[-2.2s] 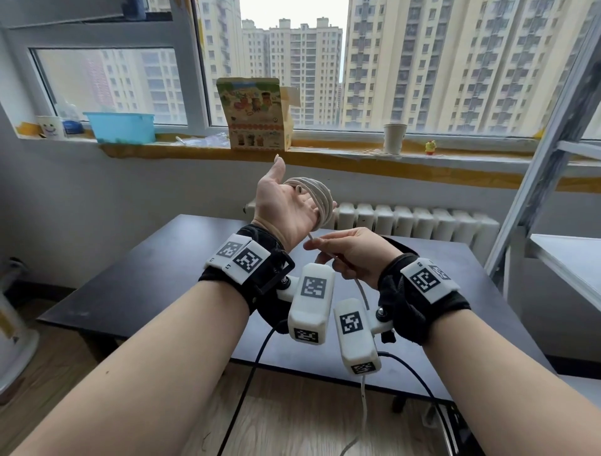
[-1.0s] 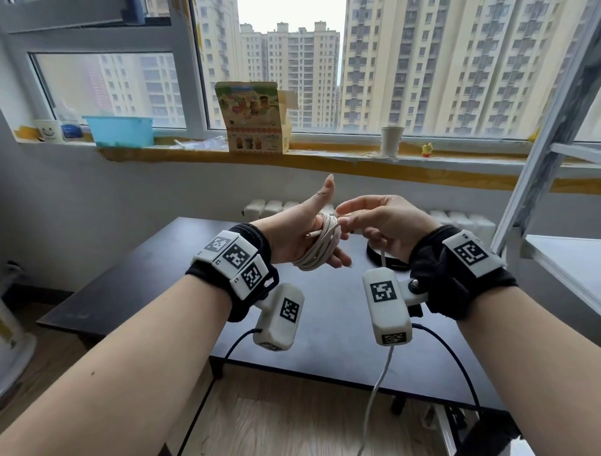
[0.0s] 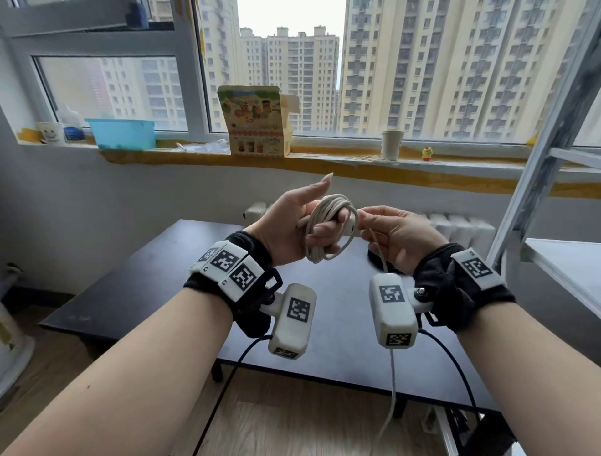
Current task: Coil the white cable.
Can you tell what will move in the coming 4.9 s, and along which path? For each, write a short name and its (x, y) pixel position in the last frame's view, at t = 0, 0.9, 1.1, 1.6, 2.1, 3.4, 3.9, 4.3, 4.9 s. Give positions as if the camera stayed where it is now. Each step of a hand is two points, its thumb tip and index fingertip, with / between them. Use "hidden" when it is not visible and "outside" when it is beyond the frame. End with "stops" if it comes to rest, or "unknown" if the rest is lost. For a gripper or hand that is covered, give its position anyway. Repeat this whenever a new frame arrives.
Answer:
white cable: (330, 226) (324, 211) (319, 211) (309, 214) (315, 241) (339, 216) (326, 219) (316, 223) (328, 243)
left hand: (330, 177)/(347, 223) (296, 156)/(342, 192) (290, 158)/(337, 192) (284, 158)/(312, 194) (307, 184)/(339, 236) (325, 173)/(356, 191) (301, 170)/(345, 201) (287, 169)/(330, 206) (318, 189)/(350, 244)
right hand: (356, 214)/(359, 214) (316, 245)/(310, 253) (313, 245)/(305, 257) (312, 252)/(314, 258) (333, 217)/(338, 220) (333, 245)/(328, 248) (324, 247)/(320, 255) (320, 253)/(320, 263) (335, 256)/(334, 259)

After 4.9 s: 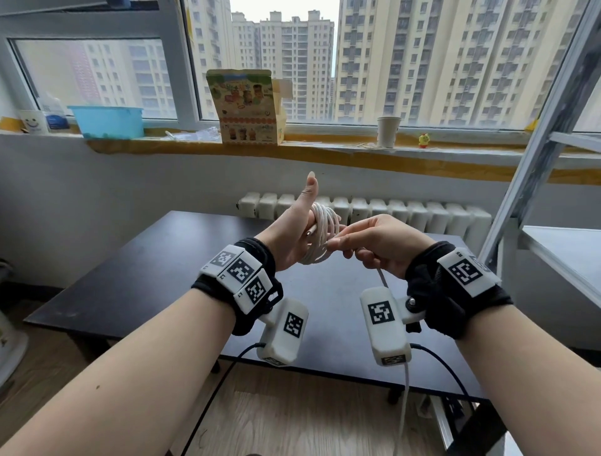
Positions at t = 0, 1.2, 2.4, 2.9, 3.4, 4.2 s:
white cable: (322, 232) (343, 234) (385, 224) (386, 239) (369, 239) (346, 237)
left hand: (311, 175)/(345, 234) (341, 185)/(353, 220) (379, 183)/(400, 211) (395, 198)/(413, 236) (387, 203)/(395, 237) (339, 209)/(340, 226)
right hand: (329, 246)/(329, 249) (367, 216)/(367, 218) (399, 253)/(395, 253) (399, 233)/(398, 228) (385, 226)/(386, 218) (360, 225)/(361, 228)

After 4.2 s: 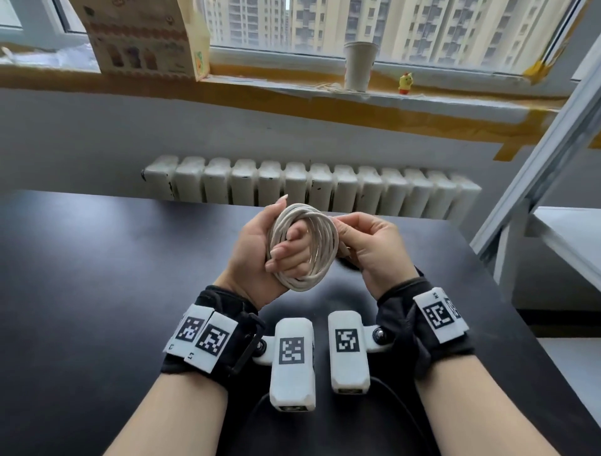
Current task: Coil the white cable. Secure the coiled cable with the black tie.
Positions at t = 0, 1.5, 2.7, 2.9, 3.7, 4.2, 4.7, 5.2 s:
white cable: (303, 246) (292, 251) (300, 230) (299, 230) (315, 240) (311, 239) (319, 243) (320, 253)
left hand: (290, 198)/(292, 235) (270, 199)/(280, 219) (275, 200)/(302, 212) (275, 201)/(302, 213) (293, 204)/(318, 219) (288, 203)/(312, 223) (301, 207)/(324, 225) (311, 207)/(323, 223)
right hand: (326, 222)/(327, 228) (319, 238)/(322, 239) (388, 206)/(390, 209) (392, 235)/(391, 228) (341, 242)/(338, 243) (339, 224)/(334, 234) (342, 228)/(352, 230) (336, 231)/(347, 233)

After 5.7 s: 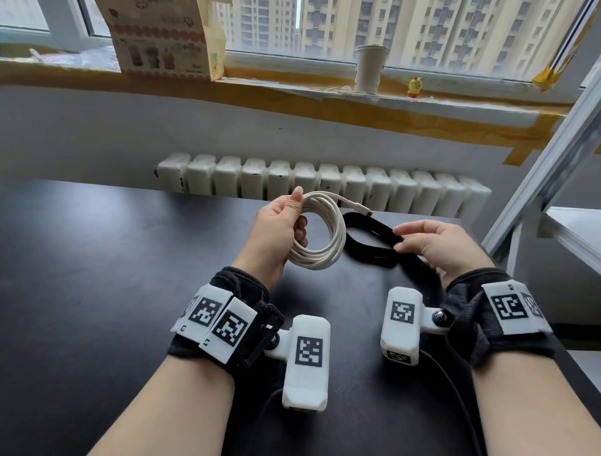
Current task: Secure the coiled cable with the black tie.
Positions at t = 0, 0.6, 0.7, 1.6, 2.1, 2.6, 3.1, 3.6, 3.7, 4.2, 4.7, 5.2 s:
white cable: (316, 230) (320, 228) (321, 227) (337, 247) (326, 236) (338, 258) (346, 274) (331, 242) (329, 238) (330, 234) (335, 253) (337, 262)
black strap tie: (375, 241) (357, 240) (356, 237) (340, 264) (326, 272) (333, 269) (367, 234) (331, 204) (327, 202) (327, 204) (345, 210) (361, 213)
left hand: (300, 189)/(313, 202) (305, 188)/(320, 198) (305, 187)/(322, 198) (333, 196)/(350, 215) (315, 195)/(335, 212) (339, 212)/(352, 232) (361, 219)/(373, 233) (330, 192)/(348, 198) (324, 188)/(341, 193) (316, 184)/(336, 187) (335, 197)/(359, 210) (350, 206)/(360, 224)
right hand: (394, 250)/(393, 232) (383, 243)/(364, 220) (367, 232)/(360, 224) (361, 226)/(350, 216) (402, 200)/(403, 184) (334, 237)/(342, 222) (383, 192)/(391, 185) (370, 219)/(356, 209) (361, 229)/(353, 217) (340, 249)/(330, 244) (373, 219)/(360, 206) (386, 203)/(389, 192)

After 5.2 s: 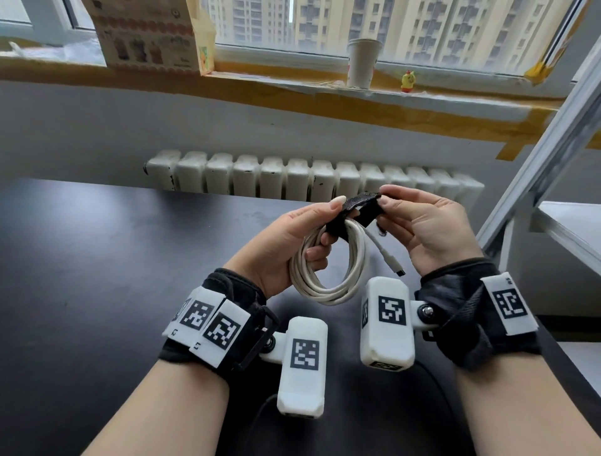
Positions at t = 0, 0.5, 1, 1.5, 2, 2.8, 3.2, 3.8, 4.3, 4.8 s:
white cable: (329, 260) (331, 250) (337, 267) (333, 254) (326, 254) (313, 242) (317, 240) (331, 248) (321, 236) (322, 232)
black strap tie: (353, 210) (354, 196) (354, 205) (348, 202) (331, 204) (324, 238) (329, 232) (338, 231) (322, 227) (319, 225)
left hand: (342, 203)/(352, 221) (332, 196)/(345, 209) (357, 218)/(359, 227) (337, 209)/(339, 219) (326, 207)/(326, 212) (316, 214)/(315, 209) (324, 206)/(319, 200) (346, 233)/(339, 213) (323, 217)/(334, 211) (324, 213)/(328, 210)
right hand: (378, 199)/(381, 189) (378, 186)/(380, 174) (348, 210)/(363, 191) (349, 197)/(363, 163) (318, 233)/(322, 190) (356, 186)/(348, 178) (331, 231)/(325, 212) (333, 254)/(316, 230) (354, 200)/(338, 219) (331, 236)/(324, 229)

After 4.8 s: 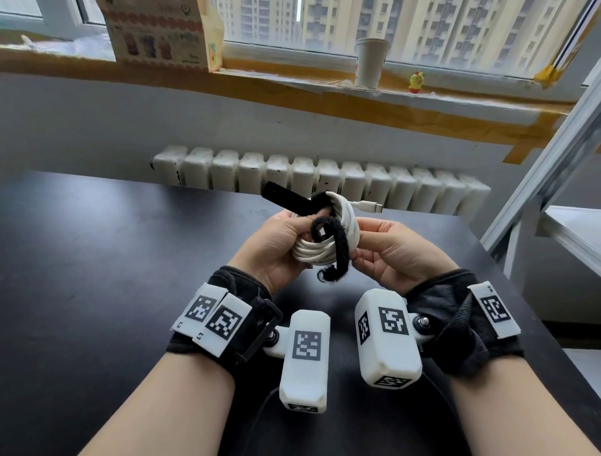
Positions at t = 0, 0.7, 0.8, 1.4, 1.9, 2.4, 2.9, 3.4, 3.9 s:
white cable: (328, 231) (336, 231) (335, 231) (340, 228) (326, 225) (325, 224) (321, 223) (339, 246) (341, 264)
black strap tie: (325, 224) (324, 219) (324, 219) (320, 221) (318, 210) (318, 210) (312, 205) (338, 219) (354, 230)
left hand: (330, 212)/(334, 210) (332, 216)/(332, 214) (332, 218)/(333, 211) (350, 201)/(344, 211) (335, 198)/(329, 205) (323, 202)/(313, 210) (322, 202)/(310, 202) (340, 210)/(340, 218) (350, 230)/(337, 229)
right hand: (336, 235)/(330, 228) (341, 231)/(336, 228) (344, 231)/(339, 227) (350, 224)/(334, 222) (360, 246)/(366, 226) (349, 218)/(357, 235) (339, 227)/(326, 248) (369, 211)/(366, 218) (378, 195)/(371, 203)

